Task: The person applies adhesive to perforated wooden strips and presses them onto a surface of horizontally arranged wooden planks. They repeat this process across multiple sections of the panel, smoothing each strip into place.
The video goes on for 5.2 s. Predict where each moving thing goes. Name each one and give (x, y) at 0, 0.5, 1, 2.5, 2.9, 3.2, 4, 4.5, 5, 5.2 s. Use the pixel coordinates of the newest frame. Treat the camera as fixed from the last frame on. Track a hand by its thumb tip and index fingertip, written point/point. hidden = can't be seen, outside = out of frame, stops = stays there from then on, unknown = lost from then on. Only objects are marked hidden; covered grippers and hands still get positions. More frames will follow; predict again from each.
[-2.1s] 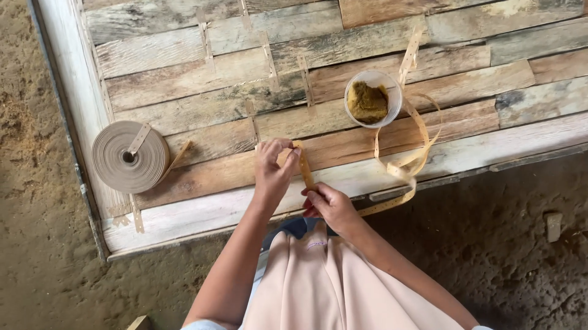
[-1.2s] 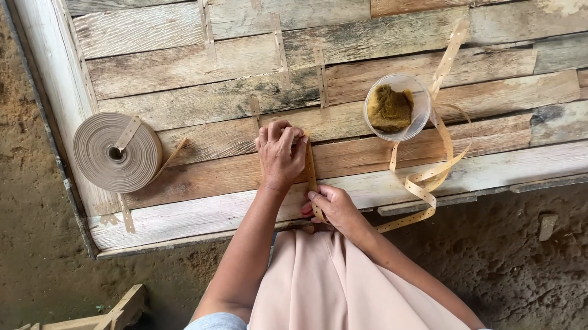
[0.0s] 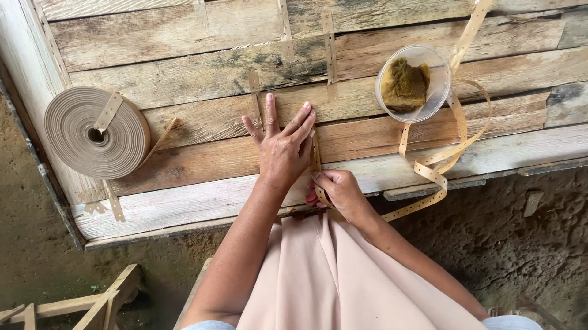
long perforated tan tape strip: (430, 174) (434, 171) (438, 175) (454, 167) (457, 161) (456, 159) (443, 164) (469, 156) (473, 148) (486, 168)
left hand: (310, 134)/(314, 112) (319, 146)/(315, 112) (322, 165)/(316, 115) (315, 181)/(309, 115) (318, 183)/(308, 114) (320, 183)/(309, 113) (310, 157)/(305, 111) (317, 128)/(319, 92) (347, 107)/(340, 73) (339, 127)/(346, 92)
right hand: (310, 172)/(309, 186) (308, 172)/(311, 189) (312, 174)/(311, 188) (315, 148)/(331, 137) (302, 115)/(333, 103) (301, 101)/(333, 84) (300, 192)/(323, 162) (325, 186)/(343, 165) (329, 184)/(343, 164) (350, 178)/(356, 167)

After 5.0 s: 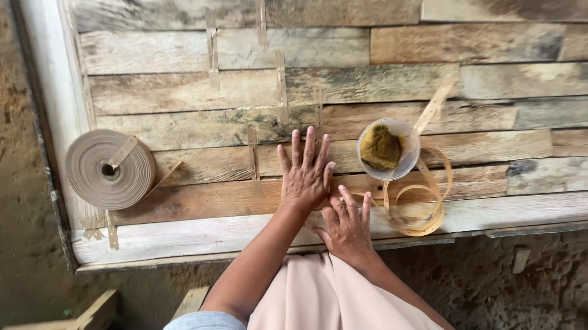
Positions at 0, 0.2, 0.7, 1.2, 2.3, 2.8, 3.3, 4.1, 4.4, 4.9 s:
long perforated tan tape strip: (437, 211) (442, 232) (427, 204) (412, 162) (546, 183) (434, 175) (529, 214) (483, 195) (482, 193) (587, 230)
clear plastic cup with yellow-brown sponge: (388, 148) (388, 148) (388, 148) (388, 148) (459, 194) (460, 220) stops
left hand: (332, 165)/(328, 136) (323, 183)/(328, 156) (385, 240)/(385, 212) (379, 187)/(363, 173) (439, 201)/(438, 189) (443, 234)/(443, 221) (462, 230)/(457, 219) (461, 227)/(448, 235) (472, 230)/(464, 240) (577, 254)/(560, 267)
right hand: (313, 230)/(326, 214) (329, 229)/(335, 220) (481, 193)/(486, 174) (451, 131)/(479, 112) outside (471, 189)/(478, 175) outside (480, 247)/(501, 224) (454, 234)/(477, 212) (495, 247)/(501, 217)

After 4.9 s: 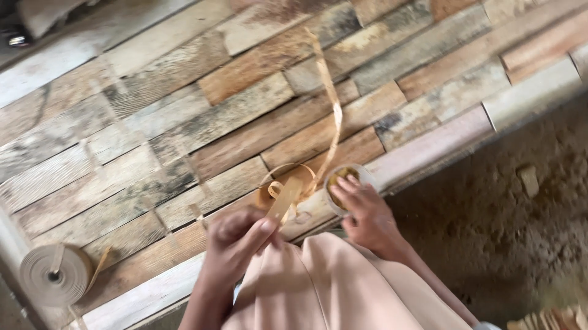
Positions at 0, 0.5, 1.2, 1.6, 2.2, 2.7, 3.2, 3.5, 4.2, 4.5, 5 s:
long perforated tan tape strip: (287, 197) (257, 164) (261, 96) (260, 54) (240, 27) (258, 37) (260, 40) (258, 40) (262, 47) (266, 56) (263, 53)
left hand: (273, 221)/(278, 233) (257, 199)/(263, 178) (210, 29)/(206, 14) (215, 7)/outside outside outside outside outside outside outside outside
right hand: (348, 211)/(337, 185) (233, 104)/(230, 100) (222, 46)/(222, 53) outside outside outside/(227, 6) outside/(229, 9) outside/(230, 12) (231, 6)/(232, 22) (239, 15)/(244, 29) (235, 18)/(242, 30)

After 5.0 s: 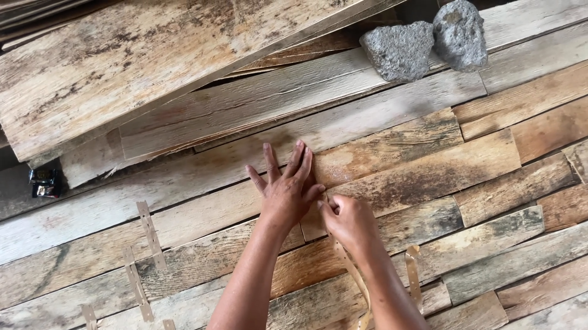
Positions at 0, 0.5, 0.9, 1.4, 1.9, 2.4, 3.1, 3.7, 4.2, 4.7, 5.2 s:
long perforated tan tape strip: (356, 275) (363, 276) (367, 302) (366, 309) (361, 284) (365, 286) (356, 273) (350, 287) (343, 271) (340, 275) (343, 314)
left hand: (323, 190)/(309, 152) (325, 191)/(309, 151) (324, 191)/(309, 151) (323, 189)/(310, 151) (325, 192)/(309, 151) (329, 206)/(308, 151) (324, 207)/(301, 145) (325, 206)/(296, 145) (325, 206)/(305, 148) (325, 187)/(305, 148) (333, 198)/(321, 146)
right hand: (322, 211)/(326, 222) (327, 215)/(332, 220) (325, 211)/(332, 202) (326, 216)/(335, 194) (328, 213)/(330, 218) (328, 215)/(332, 221) (324, 176)/(351, 157) (299, 148)/(337, 133) (313, 186)/(342, 159) (314, 202)/(350, 173) (360, 212)/(354, 196)

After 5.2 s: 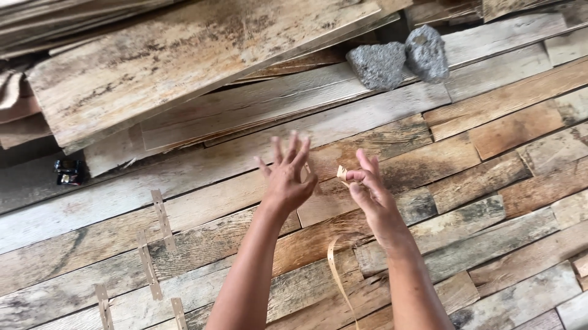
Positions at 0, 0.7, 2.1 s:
long perforated tan tape strip: (335, 270) outside outside
left hand: (325, 180)/(315, 136) outside/(405, 327) outside
right hand: (347, 185)/(342, 176) (442, 307)/(392, 281) outside

